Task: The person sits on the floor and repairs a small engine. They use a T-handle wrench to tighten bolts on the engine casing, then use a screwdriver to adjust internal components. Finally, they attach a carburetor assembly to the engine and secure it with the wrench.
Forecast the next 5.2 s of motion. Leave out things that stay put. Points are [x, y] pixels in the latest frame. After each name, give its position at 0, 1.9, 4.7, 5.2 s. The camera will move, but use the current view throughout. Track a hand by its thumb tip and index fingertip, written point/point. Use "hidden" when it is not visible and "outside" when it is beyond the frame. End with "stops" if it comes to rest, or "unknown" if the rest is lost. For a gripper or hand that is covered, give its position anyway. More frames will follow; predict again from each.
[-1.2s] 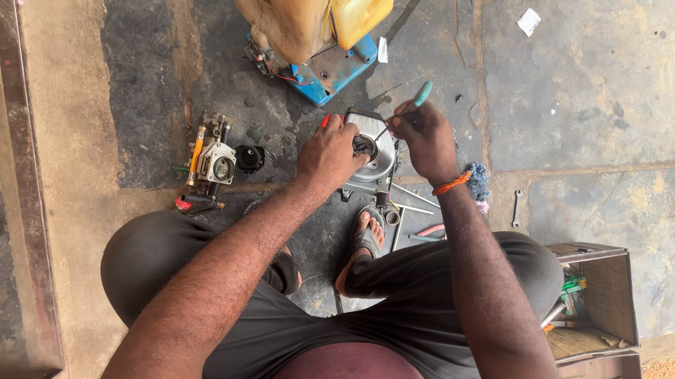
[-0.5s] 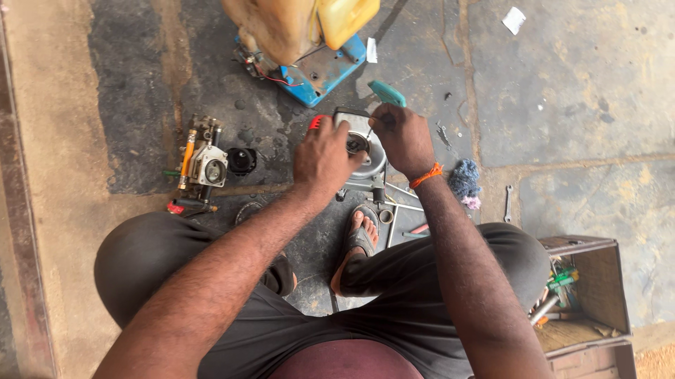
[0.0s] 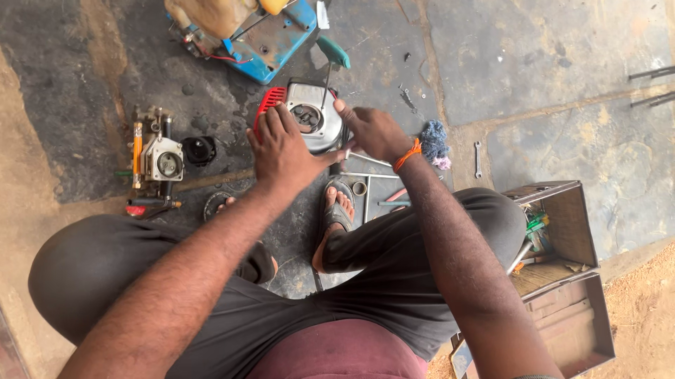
small silver engine with red cover: [306, 118] [331, 147] hidden hidden
dark smartphone: [461, 359] [479, 370] [512, 338] [509, 353]
left hand: [343, 157]/[275, 103] [311, 196]/[295, 124] unknown
right hand: [341, 105]/[351, 129] [399, 238]/[411, 237] [532, 337]/[538, 328] [405, 264]/[413, 255]

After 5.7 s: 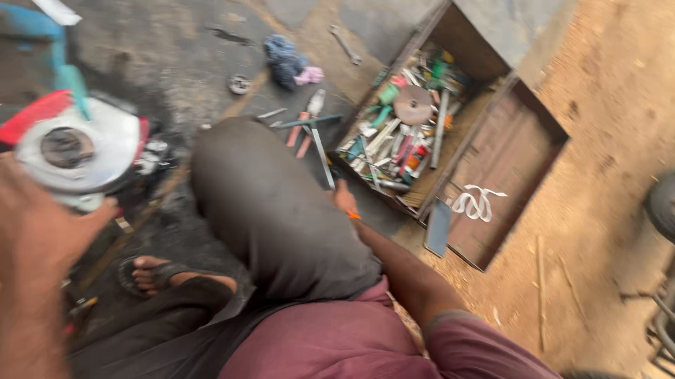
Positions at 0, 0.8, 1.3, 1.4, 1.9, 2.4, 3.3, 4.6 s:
long T-handle socket wrench with dark green grip: [321, 153] [256, 11] [116, 34] [122, 39] [135, 51] [96, 62] [31, 82] [38, 90]
right hand: [325, 190]/[335, 182] outside outside/[16, 25] outside/[26, 26] outside outside outside outside

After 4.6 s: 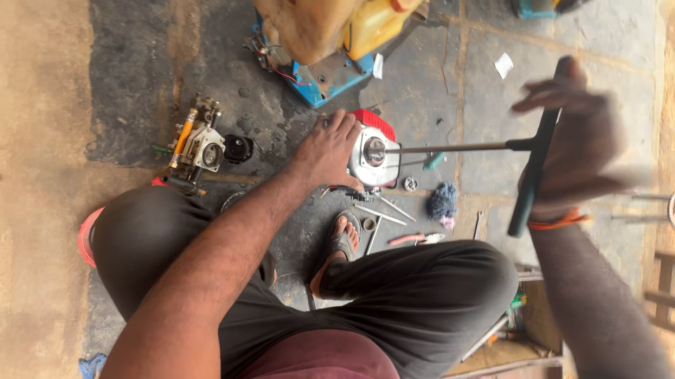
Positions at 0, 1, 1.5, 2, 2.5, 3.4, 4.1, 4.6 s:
long T-handle socket wrench with dark green grip: [475, 147] [469, 152] [502, 139] [486, 142] [481, 142] [492, 134] [480, 136] [557, 142]
left hand: [357, 192]/[353, 122] [364, 190]/[351, 121] [362, 193]/[352, 123] [361, 192]/[351, 123] [368, 193]/[356, 127] [357, 192]/[351, 125] [373, 190]/[355, 123] [367, 196]/[358, 129]
right hand: [619, 178]/[556, 101] [577, 86]/[560, 125] [631, 132]/[565, 128] [602, 132]/[556, 105] [511, 122]/[524, 128] [543, 114]/[543, 78] [560, 87]/[560, 128] [651, 114]/[611, 109]

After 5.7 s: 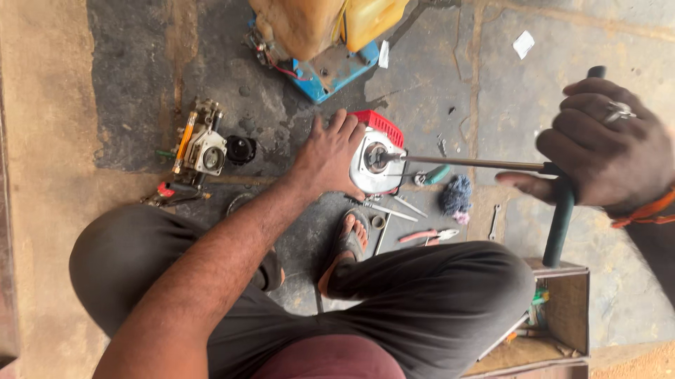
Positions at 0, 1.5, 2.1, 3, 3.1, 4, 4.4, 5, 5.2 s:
long T-handle socket wrench with dark green grip: [490, 164] [500, 151] [497, 159] [483, 171] [481, 174] [526, 152] [502, 144] [496, 157] [483, 176]
left hand: [357, 203]/[356, 125] [366, 200]/[354, 124] [368, 199]/[357, 121] [362, 199]/[352, 129] [362, 199]/[352, 130] [369, 196]/[349, 127] [368, 196]/[349, 126] [363, 202]/[353, 126] [358, 203]/[355, 129]
right hand: [508, 169]/[563, 151] [654, 164]/[619, 90] [639, 159]/[605, 102] [578, 139]/[563, 148] [582, 140]/[567, 154] outside/[640, 79] [656, 148]/[605, 71] [543, 152]/[578, 107] [511, 192]/[555, 161]

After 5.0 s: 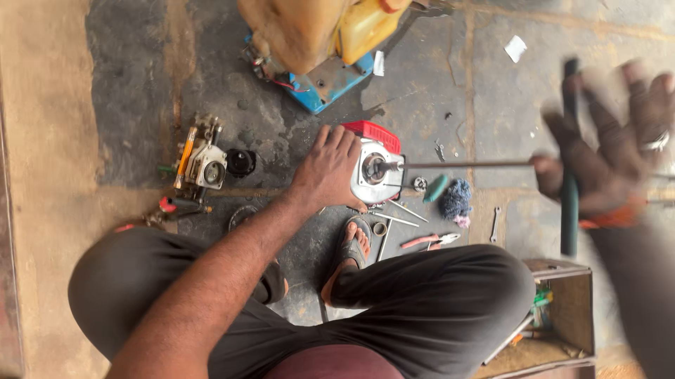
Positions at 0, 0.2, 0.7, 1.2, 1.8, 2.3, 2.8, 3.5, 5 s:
small silver engine with red cover: [374, 165] [372, 168] [372, 166] [368, 170] [375, 164] [375, 162] [374, 163] [371, 165] [368, 147]
long T-handle socket wrench with dark green grip: [487, 164] [477, 187] [478, 207] [459, 171] [482, 160] [479, 161] [467, 196] [460, 178] hidden
left hand: [362, 210]/[350, 135] [357, 211]/[351, 138] [358, 209]/[349, 138] [360, 220]/[348, 150] [365, 208]/[347, 142] [367, 209]/[350, 136] [359, 206]/[347, 136] [362, 205]/[348, 132] [174, 235]/[163, 219]
right hand: [533, 159]/[567, 113] [505, 198]/[548, 167] [551, 187]/[547, 185] [595, 171]/[578, 135] [620, 173]/[582, 105] [556, 155]/[576, 126] [508, 176]/[523, 177] [573, 144]/[539, 117] [426, 273]/[417, 280]

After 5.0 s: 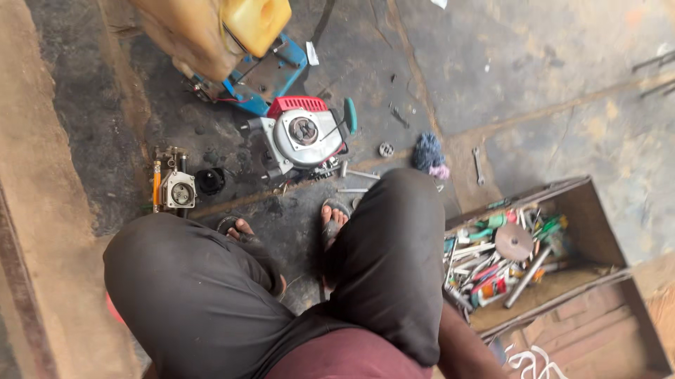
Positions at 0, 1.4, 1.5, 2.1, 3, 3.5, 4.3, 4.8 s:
screwdriver with yellow shaft and dark green handle: hidden hidden hidden hidden [429, 232] [422, 240] [343, 203] [317, 229]
left hand: [142, 251]/[138, 246] [288, 172]/[252, 103] [282, 172]/[250, 105] [286, 175]/[232, 116] unknown
right hand: [400, 231]/[396, 241] [363, 148]/[369, 146] [361, 171]/[368, 170] [488, 206]/[485, 187] [422, 244]/[425, 242] [412, 260]/[423, 259] [357, 237]/[339, 230] [354, 257]/[350, 229]

